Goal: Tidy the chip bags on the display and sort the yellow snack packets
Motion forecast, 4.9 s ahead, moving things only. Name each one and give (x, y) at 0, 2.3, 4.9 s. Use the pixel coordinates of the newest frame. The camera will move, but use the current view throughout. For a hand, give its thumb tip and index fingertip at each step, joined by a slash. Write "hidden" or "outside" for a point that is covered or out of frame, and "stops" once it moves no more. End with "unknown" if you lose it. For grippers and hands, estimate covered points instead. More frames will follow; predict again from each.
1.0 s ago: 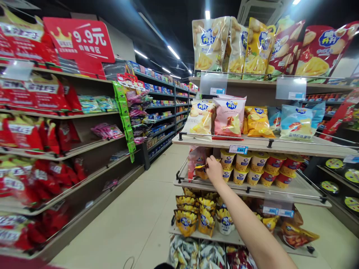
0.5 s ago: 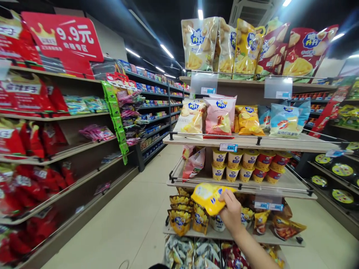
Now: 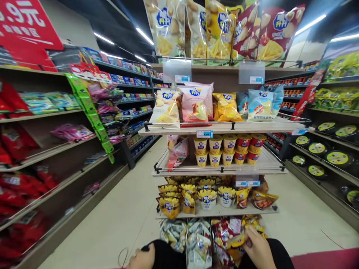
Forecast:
yellow cone-shaped snack bag: hidden (198, 236) (191, 214)
white cone-shaped snack bag: (207, 199) (203, 200) (223, 198)
white cone-shaped snack bag: (227, 197) (223, 195) (228, 189)
left hand: (149, 246)/(138, 254) (190, 248)/(190, 239) (188, 215)/(186, 213)
right hand: (247, 244)/(246, 244) (210, 196)/(214, 189) (204, 206)/(202, 207)

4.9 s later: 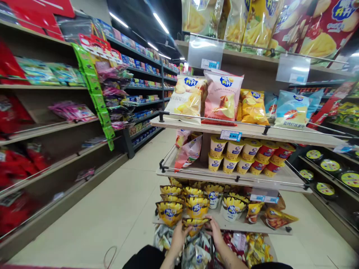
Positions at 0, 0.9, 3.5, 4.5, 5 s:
yellow cone-shaped snack bag: (195, 225) (197, 213) (192, 212) stops
white cone-shaped snack bag: (232, 210) (232, 210) (232, 210) (219, 212) (221, 211)
left hand: (192, 225)/(189, 222) (193, 216)/(189, 214) (199, 231)/(198, 219) unknown
right hand: (212, 218)/(207, 217) (197, 218)/(208, 212) (234, 192)/(231, 187) (223, 210)/(219, 206) (242, 198)/(236, 191)

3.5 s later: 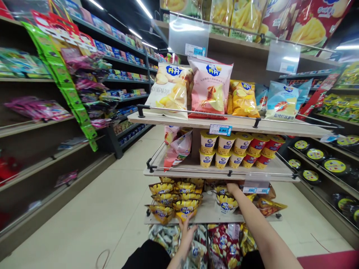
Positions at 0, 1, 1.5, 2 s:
white cone-shaped snack bag: (226, 204) (213, 207) stops
right hand: (228, 186)/(225, 182) (216, 205)/(213, 201) (235, 191)/(229, 185) (229, 191)/(226, 191)

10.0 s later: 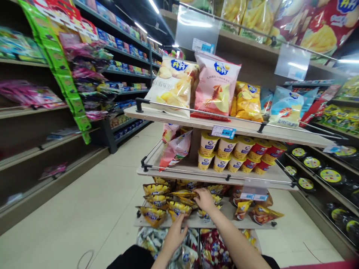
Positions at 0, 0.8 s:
left hand: (186, 225)/(189, 216) (197, 226)/(190, 221)
right hand: (195, 198)/(193, 192) (286, 227)/(293, 227)

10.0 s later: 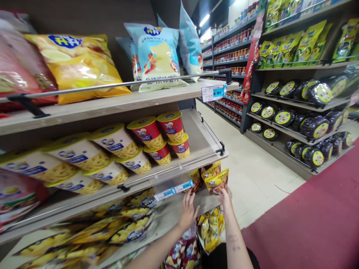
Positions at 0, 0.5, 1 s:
left hand: (197, 202)/(193, 193) (191, 189)/(182, 190) (144, 258)/(146, 252)
right hand: (221, 188)/(224, 185) (222, 188)/(224, 185) (187, 197)/(190, 198)

